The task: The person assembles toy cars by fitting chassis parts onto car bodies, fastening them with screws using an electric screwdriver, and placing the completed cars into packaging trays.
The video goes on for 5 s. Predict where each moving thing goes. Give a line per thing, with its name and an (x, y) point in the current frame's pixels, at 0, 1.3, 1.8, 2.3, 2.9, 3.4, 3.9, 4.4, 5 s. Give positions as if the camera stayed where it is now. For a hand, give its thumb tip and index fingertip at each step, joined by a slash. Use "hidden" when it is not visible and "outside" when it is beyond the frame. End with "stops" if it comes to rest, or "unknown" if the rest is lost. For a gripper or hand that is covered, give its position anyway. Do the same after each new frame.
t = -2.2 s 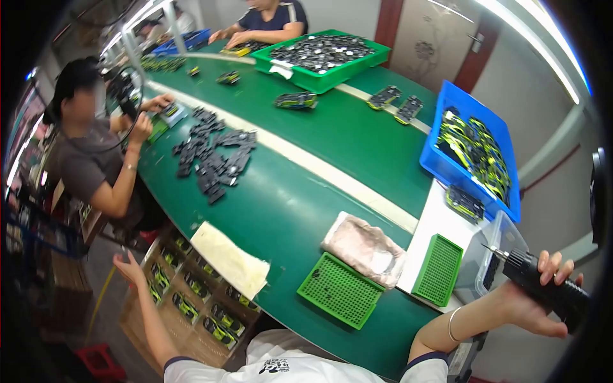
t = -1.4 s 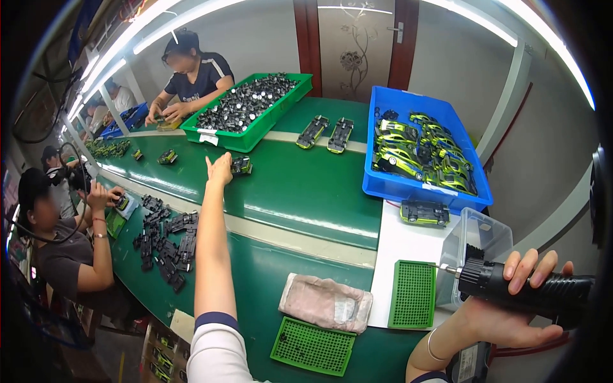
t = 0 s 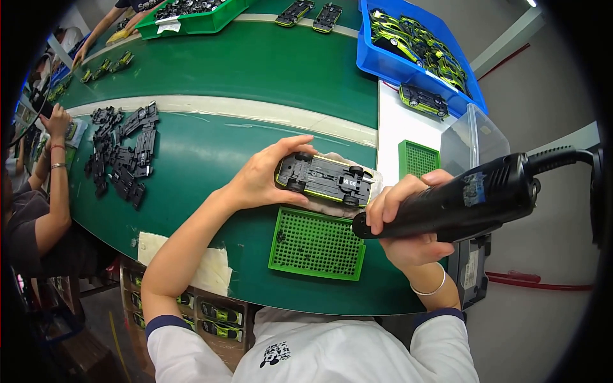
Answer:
black electric screwdriver: (450, 204) (343, 66) (322, 70) (440, 204) (405, 211) (438, 220) (454, 231) (501, 198) (470, 149)
left hand: (305, 203)/(311, 137) (292, 200)/(303, 154) (293, 201)/(302, 163) (294, 197)/(312, 147) (295, 198)/(310, 149) (311, 226)/(310, 204) (325, 229)/(318, 226) (309, 202)/(325, 170) (306, 202)/(320, 175)
right hand: (455, 264)/(426, 168) (328, 134)/(300, 71) (305, 136)/(281, 117) (493, 293)/(444, 133) (409, 268)/(368, 181) (455, 293)/(410, 181) (456, 315)/(429, 192) (502, 282)/(486, 147) (461, 204)/(418, 129)

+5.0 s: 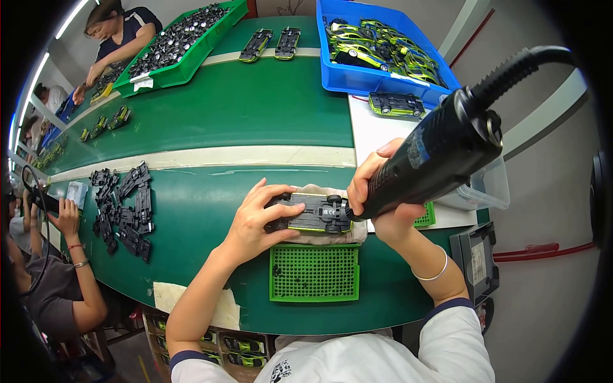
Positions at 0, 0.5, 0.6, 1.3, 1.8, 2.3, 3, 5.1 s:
black electric screwdriver: (431, 158) (436, 164) (482, 172) (549, 193) (531, 174) (532, 180) (525, 184) (533, 212)
lime green and black toy car: (311, 213) (306, 212) (302, 212) (166, 116) (216, 118) (237, 117) (134, 142) (213, 370)
left hand: (295, 234)/(301, 208) (292, 233)/(296, 192) (277, 236)/(275, 179) (169, 133)/(165, 94) (227, 117)/(235, 74) (226, 141)/(230, 104) (130, 145)/(134, 129) (200, 362)/(190, 369)
right hand: (426, 222)/(377, 149) (436, 253)/(389, 145) (500, 264)/(466, 121) (589, 247)/(581, 219) (584, 231)/(575, 194) (582, 234)/(570, 199) (574, 235)/(567, 174) (586, 263)/(591, 223)

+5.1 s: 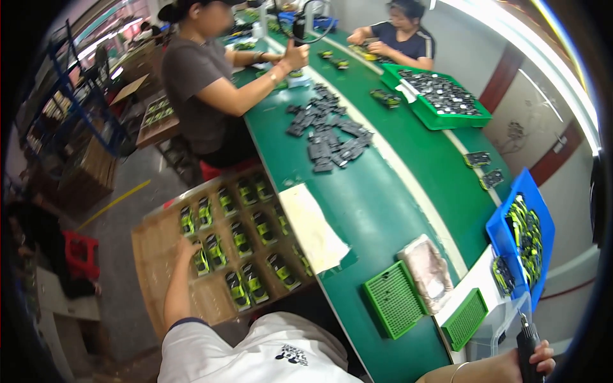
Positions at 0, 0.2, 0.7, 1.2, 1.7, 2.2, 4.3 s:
black electric screwdriver: (529, 352) (531, 362) (532, 363) (533, 349) (531, 351) (530, 347) (531, 339)
left hand: (198, 244)/(184, 236) (210, 207)/(200, 200) (426, 211)/(426, 209) (426, 226)/(426, 225) (424, 228)/(425, 227) stops

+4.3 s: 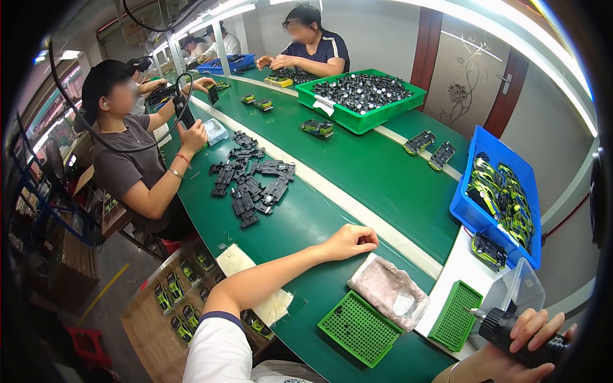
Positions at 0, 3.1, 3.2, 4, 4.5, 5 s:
black electric screwdriver: (525, 338) (518, 333) (519, 333) (524, 321) (526, 321) (520, 352)
lime green and black toy car: (317, 128) (317, 128) (317, 128) (340, 132) (376, 173) (413, 251)
left hand: (374, 247)/(375, 244) (375, 243)/(376, 239) (374, 240)/(375, 235) (337, 142)/(333, 134) (356, 161)/(369, 170) (361, 219)/(397, 234)

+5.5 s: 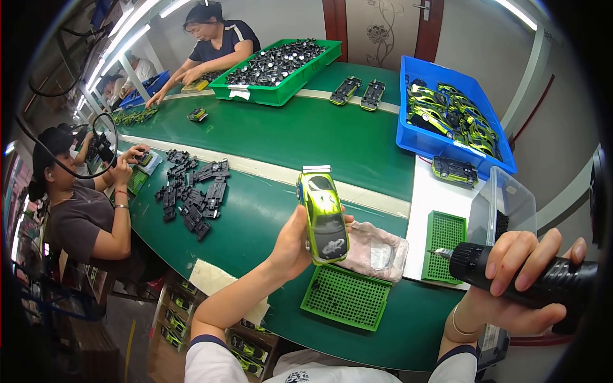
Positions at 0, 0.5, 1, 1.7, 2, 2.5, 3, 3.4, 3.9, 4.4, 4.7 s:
black electric screwdriver: (517, 276) (523, 274) (489, 262) (439, 261) (438, 261) (438, 262) (438, 263) (443, 265) (350, 163) stops
lime green and black toy car: (323, 216) (373, 237) (364, 244) (349, 242) (351, 242) (350, 241) (351, 242) (342, 239) (321, 238) stops
left hand: (299, 205)/(334, 201) (352, 254)/(351, 238) (355, 263)/(357, 248) (333, 264)/(353, 212) (328, 259)/(352, 218) (328, 259)/(352, 217) (328, 259)/(352, 218) (329, 257)/(350, 217) (332, 256)/(347, 224) stops
right hand: (551, 329)/(566, 240) (556, 332)/(574, 238) (502, 317)/(501, 206) (419, 315)/(413, 238) (415, 322)/(408, 242) (412, 325)/(408, 245) (413, 322)/(406, 245) (432, 322)/(416, 232) (335, 219)/(332, 157) (350, 211)/(339, 156) (351, 210)/(337, 154)

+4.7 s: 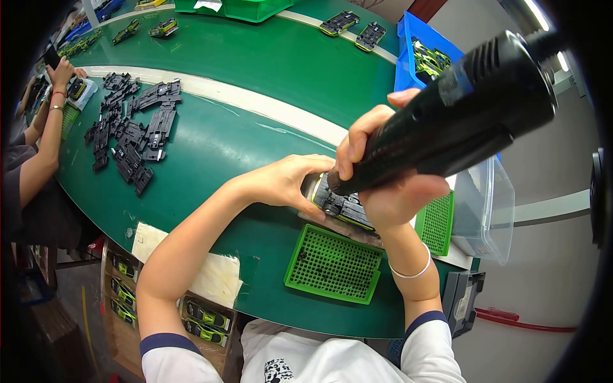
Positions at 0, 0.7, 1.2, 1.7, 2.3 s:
black electric screwdriver: (445, 117) (419, 114) (468, 238) (441, 264) (520, 245)
left hand: (321, 221)/(343, 177) (321, 222)/(341, 181) (319, 217)/(345, 170) (321, 216)/(347, 170) (343, 223)/(371, 210)
right hand: (466, 199)/(389, 92) (426, 189)/(366, 99) (487, 323)/(481, 183) (440, 321)/(408, 230) (504, 313)/(516, 202)

